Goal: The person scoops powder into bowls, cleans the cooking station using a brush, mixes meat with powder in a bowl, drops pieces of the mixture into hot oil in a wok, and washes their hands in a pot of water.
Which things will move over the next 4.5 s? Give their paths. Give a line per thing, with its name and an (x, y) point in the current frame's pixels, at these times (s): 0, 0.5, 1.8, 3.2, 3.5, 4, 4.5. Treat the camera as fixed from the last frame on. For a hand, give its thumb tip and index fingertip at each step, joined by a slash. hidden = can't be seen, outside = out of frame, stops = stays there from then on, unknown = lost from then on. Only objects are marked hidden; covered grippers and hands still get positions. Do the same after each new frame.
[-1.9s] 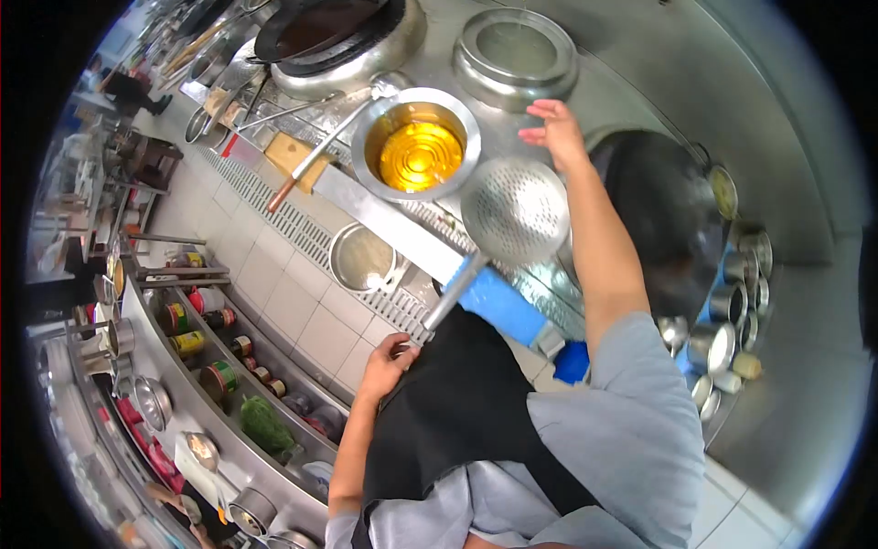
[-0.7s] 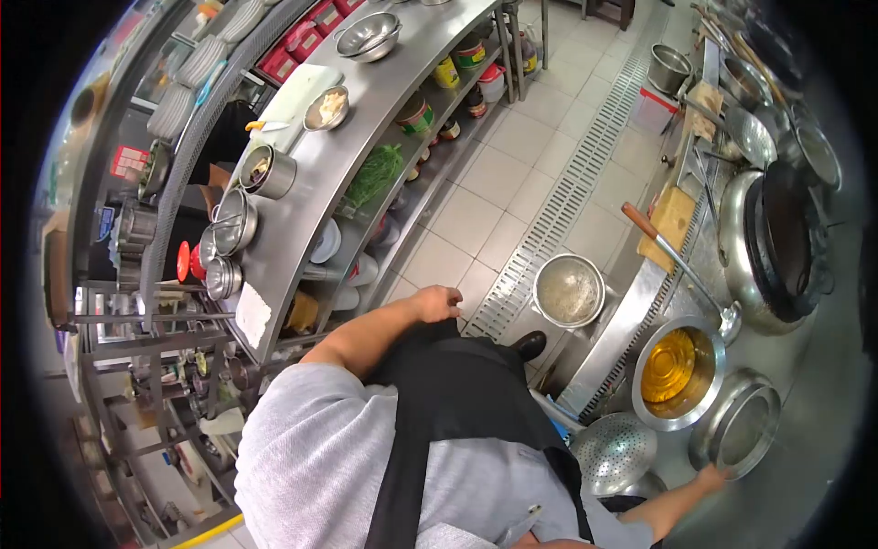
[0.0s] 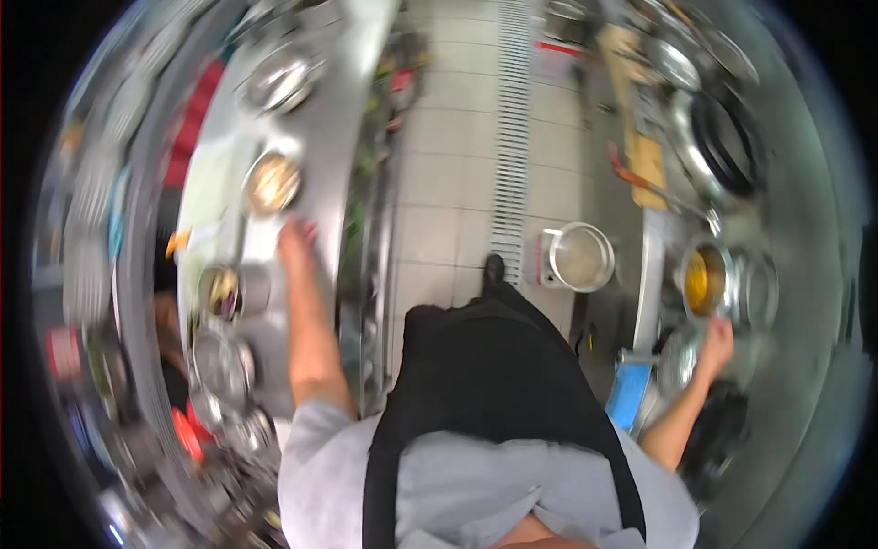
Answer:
small steel bowl: (272, 183) (299, 170) (567, 26) (666, 38) (682, 46) (654, 19) (626, 18)
perforated steel skimmer: (672, 62) (672, 62) (672, 62) (678, 66) (671, 63) (668, 53) (720, 75)
pale food chunks: (274, 181) (306, 166) (581, 28) (663, 48) (667, 59) (668, 56) (720, 77)
left hand: (290, 218)/(295, 217) (293, 195)/(297, 193) (564, 7)/(562, 7) (651, 26)/(648, 25) (664, 34)/(665, 34) (636, 6)/(634, 3) (613, 4)/(608, 2)
right hand: (712, 320)/(714, 316) (536, 187)/(531, 174) (617, 172)/(618, 170) (634, 46)/(631, 52) (630, 44)/(629, 48) (628, 42)/(629, 48) (682, 59)/(684, 65)

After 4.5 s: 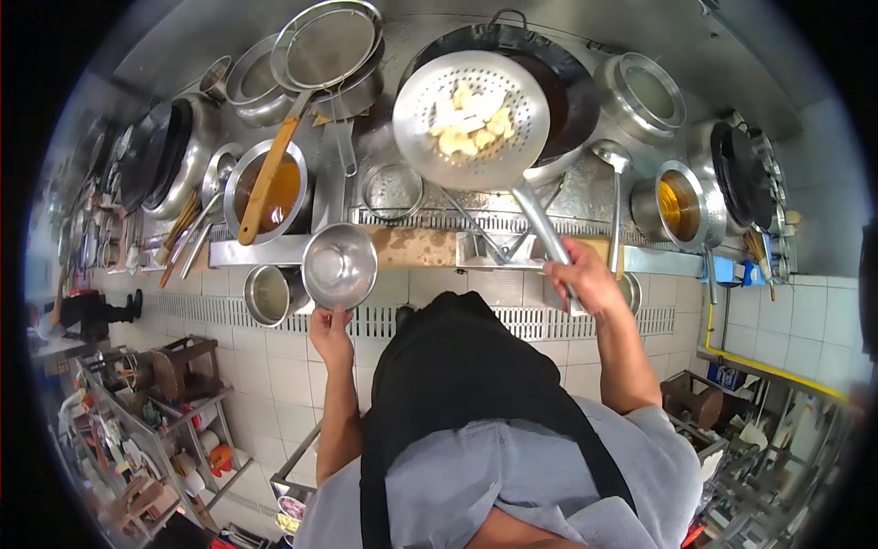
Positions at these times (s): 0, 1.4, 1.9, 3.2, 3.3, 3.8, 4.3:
small steel bowl: (339, 266) (310, 296) (332, 306) outside outside outside outside
perforated steel skimmer: (472, 121) (471, 140) (388, 181) hidden hidden hidden hidden
pale food chunks: (471, 121) hidden (509, 95) stops
left hand: (337, 305)/(336, 314) (313, 328)/(313, 333) (325, 341)/(322, 346) (522, 529)/(522, 524) (512, 542)/(513, 538) (572, 547)/(568, 541) (575, 532)/(576, 529)
right hand: (547, 268)/(544, 255) (510, 303)/(512, 284) (414, 287)/(417, 278) (481, 477)/(490, 468) (483, 489)/(491, 480) (487, 527)/(497, 519) outside

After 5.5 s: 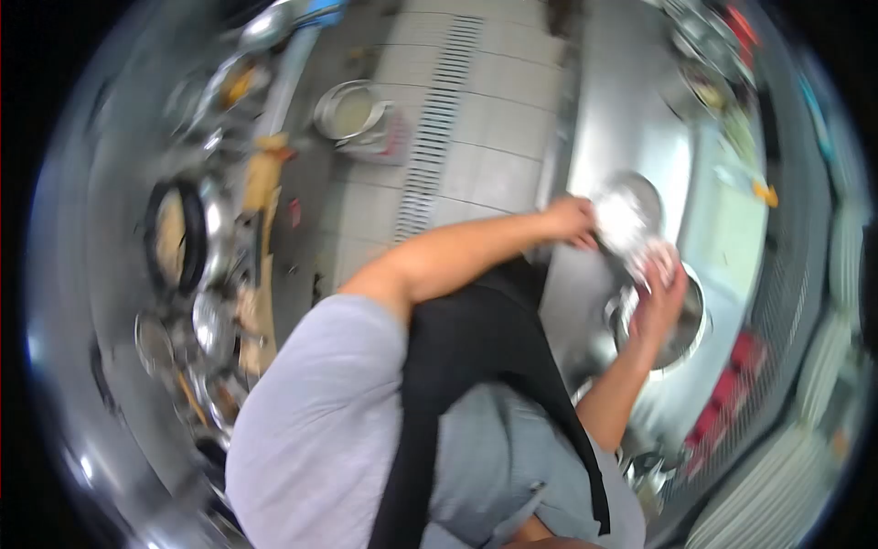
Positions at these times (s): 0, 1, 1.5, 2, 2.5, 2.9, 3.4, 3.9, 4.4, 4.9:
shallow steel mixing bowl: (626, 213) (409, 392) hidden hidden hidden hidden hidden hidden hidden hidden
clump of powder-coated meat: (656, 264) (265, 326) (265, 433) (293, 452) (274, 437) (264, 432) (283, 435) (268, 421) (259, 422) (253, 421)
wire-handled mesh skimmer: (167, 344) (167, 344) (167, 344) (159, 351) (132, 209) (167, 230) (171, 227) (160, 235) (145, 229) (170, 250)
left hand: (598, 226)/(597, 227) (248, 330)/(256, 308) (262, 441)/(257, 426) (290, 465)/(283, 450) (272, 450)/(266, 435) (261, 444)/(256, 429) (280, 449)/(274, 434) (265, 434)/(260, 419) (256, 433)/(252, 418) (252, 432)/(247, 416)
right hand: (650, 261)/(667, 249) (252, 305)/(244, 282) (184, 363)/(188, 355) (166, 356)/(166, 353) (159, 209)/(156, 200) (161, 218)/(152, 220) (187, 184)/(175, 190) (184, 200)/(170, 205) (165, 217)/(156, 213) (198, 240)/(186, 238)

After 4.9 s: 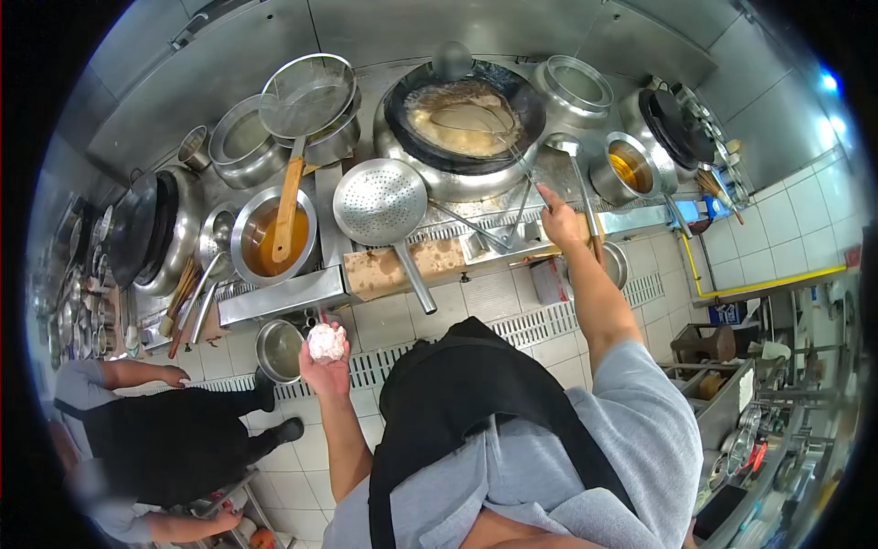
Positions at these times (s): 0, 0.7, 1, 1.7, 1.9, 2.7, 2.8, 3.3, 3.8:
clump of powder-coated meat: (327, 342) (392, 309) (433, 277) (469, 219) (470, 215) (391, 231) (388, 233) (397, 226) (399, 224)
left hand: (304, 342)/(321, 325) (368, 312)/(382, 290) (408, 277)/(423, 258) (450, 213)/(461, 203) (458, 209)/(463, 199) (381, 230)/(387, 216) (379, 231)/(383, 218) (388, 223)/(386, 213) (390, 222)/(389, 213)
right hand: (546, 208)/(540, 184) (555, 198)/(545, 176) (574, 206)/(564, 181) (548, 208)/(540, 179) (492, 221)/(476, 195) (448, 150)/(438, 150) (450, 136)/(441, 137) (417, 108)/(420, 113) (412, 90)/(413, 82)

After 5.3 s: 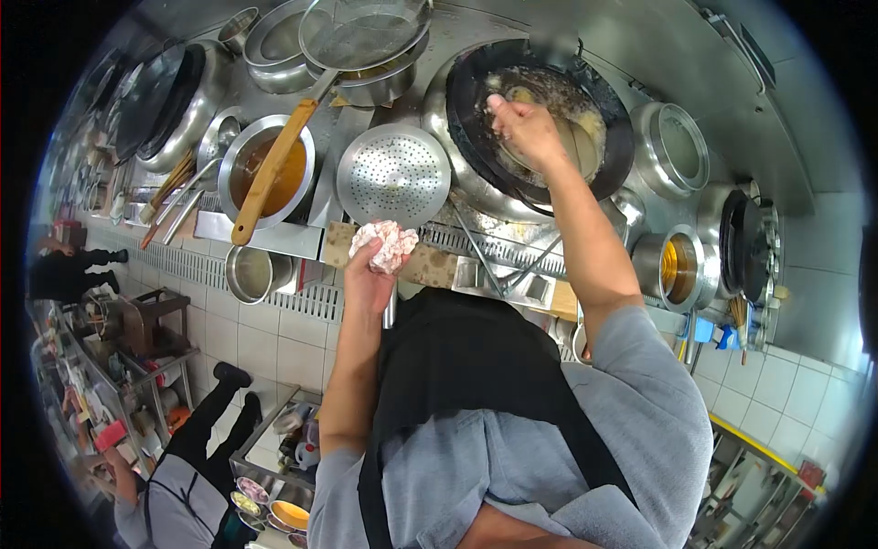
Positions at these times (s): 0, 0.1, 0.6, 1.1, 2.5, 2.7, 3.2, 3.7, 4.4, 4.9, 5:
clump of powder-coated meat: (386, 246) (382, 246) (376, 240) (384, 232) (387, 230) (400, 231) (402, 217) (400, 217) (384, 223) (388, 217) (387, 214)
left hand: (375, 240)/(380, 221) (372, 240)/(377, 222) (367, 236)/(375, 220) (381, 225)/(393, 211) (375, 218)/(390, 201) (391, 218)/(398, 203) (388, 207)/(397, 190) (385, 209)/(396, 192) (378, 222)/(380, 203) (389, 203)/(392, 192) (386, 202)/(388, 191)
right hand: (490, 108)/(493, 124) (488, 96)/(496, 114) (504, 74)/(505, 66) (419, 223)/(412, 204) (402, 209)/(395, 191) (413, 212)/(410, 202) (464, 148)/(456, 157) (449, 165)/(445, 156) (476, 78)/(489, 69) (423, 182)/(417, 173) (437, 163)/(429, 158)

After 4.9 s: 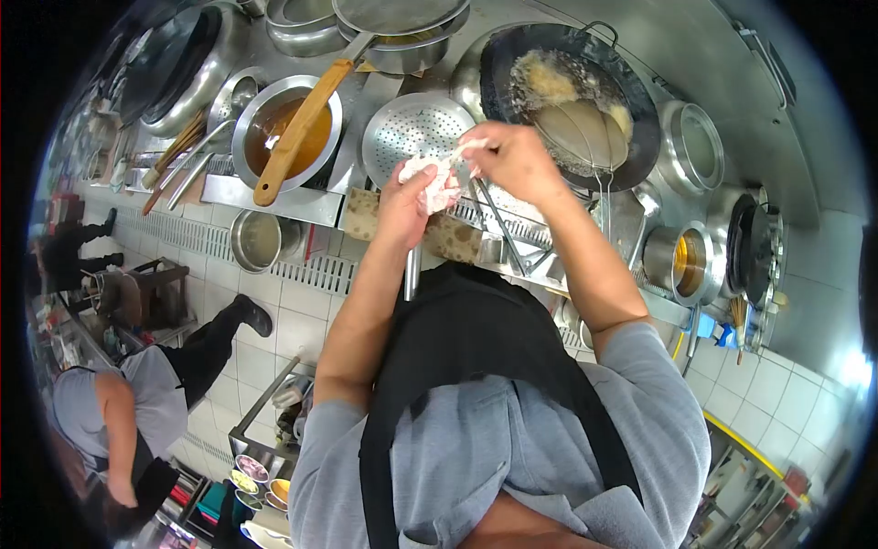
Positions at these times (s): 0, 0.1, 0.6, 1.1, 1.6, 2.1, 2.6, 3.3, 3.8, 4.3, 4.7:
clump of powder-coated meat: (431, 184) (427, 182) (434, 189) (427, 192) (431, 186) (441, 177) (448, 178) (420, 182) (417, 171) (426, 175) (434, 177)
left hand: (431, 169)/(433, 159) (428, 168)/(428, 158) (432, 178)/(434, 165) (408, 177)/(426, 167) (426, 170)/(428, 163) (436, 162)/(438, 152) (441, 165)/(444, 153) (416, 173)/(416, 162) (419, 172)/(411, 152) (423, 159)/(420, 149) (441, 166)/(436, 150)
right hand: (473, 151)/(466, 142) (491, 133)/(482, 128) (498, 132)/(476, 128) (529, 85)/(529, 80) (504, 122)/(495, 93) (493, 130)/(484, 121) (497, 126)/(487, 120) (547, 90)/(543, 86) (566, 80)/(569, 69) (461, 152)/(455, 142) (475, 125)/(458, 131)

